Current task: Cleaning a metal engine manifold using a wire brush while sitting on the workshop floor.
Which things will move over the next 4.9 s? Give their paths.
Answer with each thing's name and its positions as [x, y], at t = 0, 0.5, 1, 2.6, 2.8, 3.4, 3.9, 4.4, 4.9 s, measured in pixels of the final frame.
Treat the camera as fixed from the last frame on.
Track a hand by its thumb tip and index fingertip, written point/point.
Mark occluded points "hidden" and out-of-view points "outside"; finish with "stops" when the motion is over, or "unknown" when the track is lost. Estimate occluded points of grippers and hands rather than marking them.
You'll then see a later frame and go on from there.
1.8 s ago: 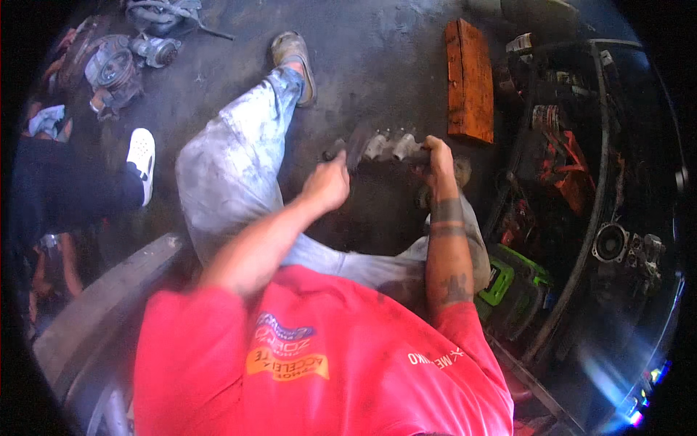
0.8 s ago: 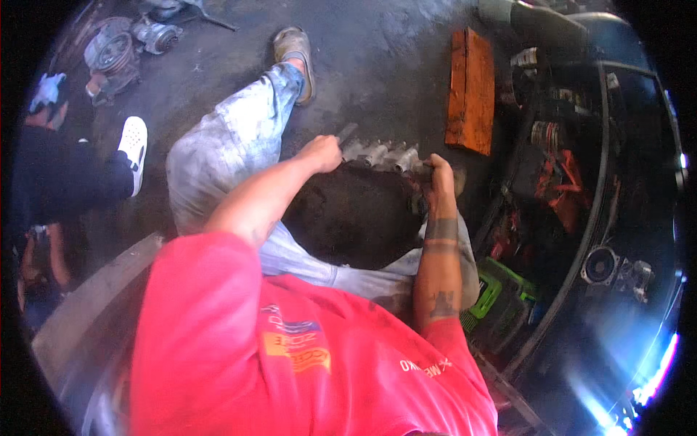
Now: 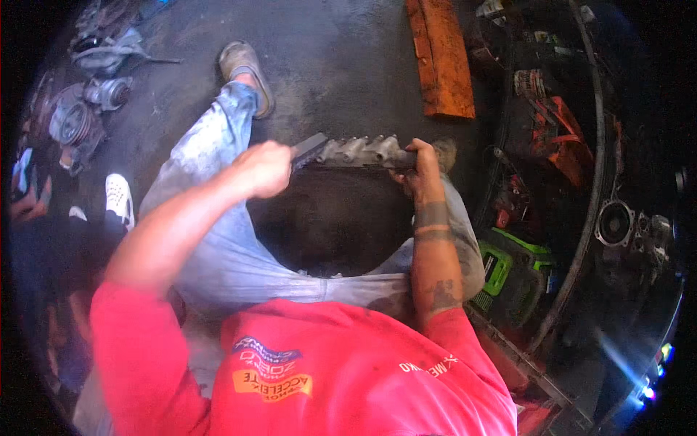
wire brush: [306, 148] [302, 144] [310, 149] [321, 133] [308, 129] [312, 142] [310, 148] [312, 150] [322, 140]
left hand: [286, 163]/[295, 154] [280, 163]/[288, 155] [289, 166]/[299, 150] [308, 151]/[308, 146] [292, 137]/[300, 134] [295, 147]/[303, 140] [295, 172]/[299, 165] [305, 179]/[314, 154] [301, 158]/[303, 155]

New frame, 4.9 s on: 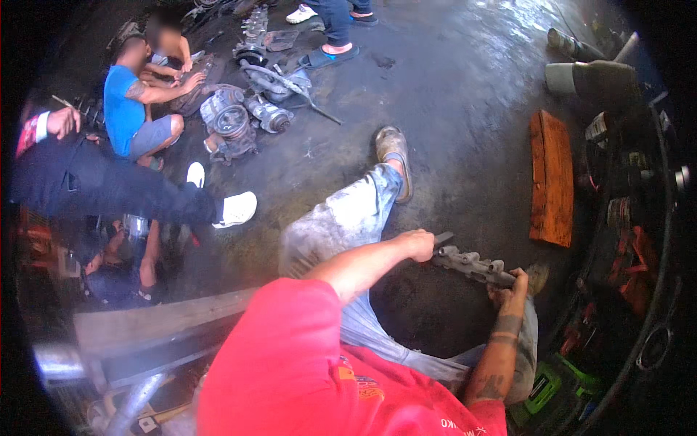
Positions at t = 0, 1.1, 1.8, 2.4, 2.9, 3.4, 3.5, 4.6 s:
wire brush: [441, 239] [448, 236] [430, 235] [446, 230] [442, 223] [431, 235] [432, 212] [412, 215]
metal engine manifold: [472, 266] [472, 265] [463, 262] [463, 271] [461, 267] [461, 263] [461, 264] [455, 267]
left hand: [421, 248]/[422, 246] [432, 247]/[429, 245] [416, 231]/[422, 228] [425, 234]/[432, 230] [424, 239]/[432, 227] [421, 258]/[421, 238] [422, 234]/[421, 216] [411, 233]/[402, 217]
right hand: [512, 265]/[503, 267] [507, 289]/[515, 274] [503, 270]/[498, 274] [505, 280]/[494, 285] [507, 276]/[495, 280] [506, 274]/[493, 275] [506, 276]/[494, 275] [505, 285]/[492, 289]

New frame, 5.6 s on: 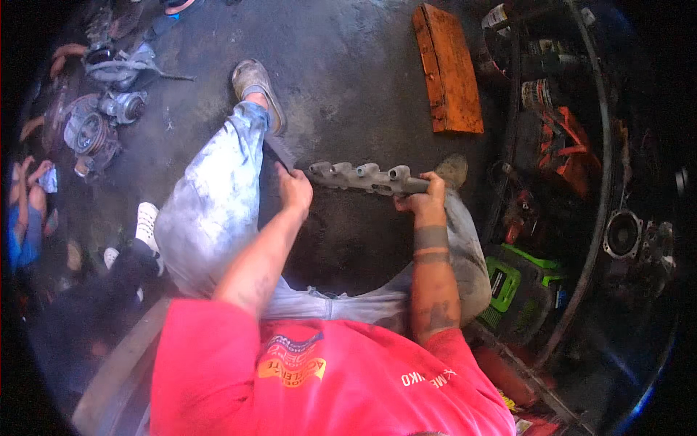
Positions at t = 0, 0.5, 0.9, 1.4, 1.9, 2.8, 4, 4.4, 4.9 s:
wire brush: [282, 154] [314, 169] [322, 155] [313, 187] [328, 193] [329, 183] [337, 156] [321, 167] [326, 164]
metal engine manifold: [363, 179] [365, 178] [360, 174] [356, 174] [354, 175] [355, 173] [366, 179] [345, 174] [346, 171]
left hand: [295, 171]/[278, 160] [302, 181]/[299, 169] [309, 178]/[308, 157] [304, 217]/[296, 190] [318, 217]/[310, 195] [330, 211]/[320, 191] [326, 180]/[317, 153] [317, 202]/[309, 175] [322, 201]/[316, 175]
right hand: [421, 171]/[411, 172] [419, 175]/[415, 177] [410, 168]/[412, 163] [395, 167]/[396, 157] [396, 165]/[400, 153] [396, 160]/[394, 153] [376, 162]/[380, 149] [361, 157]/[367, 151] [367, 157]/[369, 150]

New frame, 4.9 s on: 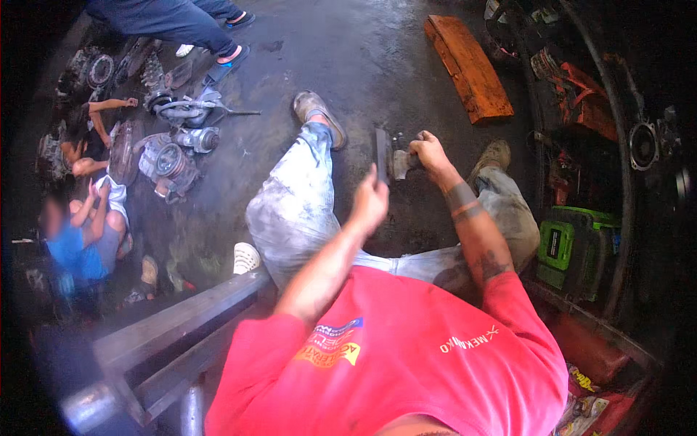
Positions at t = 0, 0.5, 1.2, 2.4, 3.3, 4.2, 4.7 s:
wire brush: [382, 157] [389, 173] [374, 131] [370, 141] [374, 169] [351, 160] [344, 157]
metal engine manifold: [400, 162] [404, 157] [389, 163] [393, 160] [389, 164] [379, 188] [374, 191]
left hand: [383, 186]/[376, 168] [387, 216]/[378, 183] [373, 165]/[364, 142] [372, 176]/[361, 154] [373, 210]/[359, 186] [368, 193]/[355, 187] [370, 189]/[347, 181]
right hand: [413, 148]/[414, 143] [419, 133]/[419, 135] [400, 144]/[407, 138] [406, 143]/[409, 138] [395, 139]/[400, 134] [378, 165]/[381, 153] [373, 162]/[382, 149]

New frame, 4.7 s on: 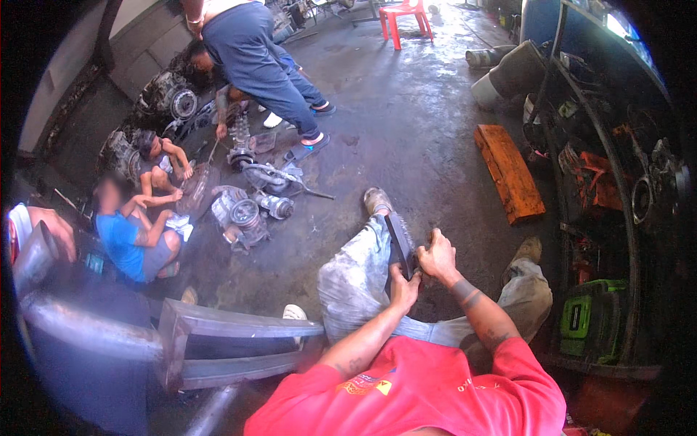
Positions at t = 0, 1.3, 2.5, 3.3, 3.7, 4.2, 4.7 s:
wire brush: [400, 243] [391, 256] [393, 254] [419, 251] [422, 247] [429, 251] [433, 248]
metal engine manifold: [421, 272] [421, 262] [421, 260] [427, 259] [445, 247] [451, 249] [448, 256]
left hand: [418, 272]/[399, 263] [425, 265]/[406, 264] [426, 262]/[412, 259] [421, 273]/[407, 253] [423, 270]/[417, 252] [425, 272]/[417, 254] [432, 270]/[422, 255]
right hand: [423, 249]/[431, 239] [426, 238]/[441, 246] [430, 235]/[436, 242] [443, 221]/[429, 227] [443, 215]/[427, 224] [444, 218]/[451, 226] [442, 222]/[457, 231]

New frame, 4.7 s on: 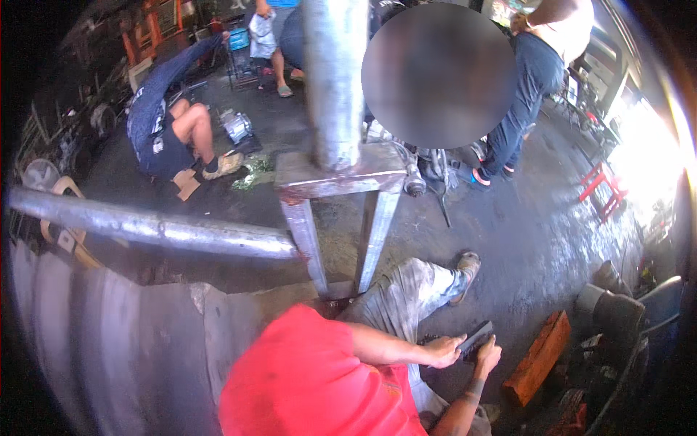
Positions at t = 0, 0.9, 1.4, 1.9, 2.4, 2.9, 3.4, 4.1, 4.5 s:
wire brush: [475, 339] [481, 326] [477, 328] [488, 328] [496, 316] [499, 306] [493, 317] [449, 335] [454, 338]
left hand: [458, 350]/[464, 333] [462, 338]/[468, 321] [459, 343]/[464, 328] [473, 338]/[477, 323] [481, 325]/[486, 313] [481, 316]/[486, 304] [475, 321]/[482, 308] [438, 338]/[444, 324] [442, 357]/[442, 340]
right hand: [493, 332]/[488, 348] [491, 331]/[479, 337] [489, 337]/[480, 341] [490, 342]/[481, 346] [491, 341]/[480, 345] [485, 340]/[476, 346] [481, 338]/[474, 344] [495, 338]/[490, 338] [496, 343]/[490, 338]

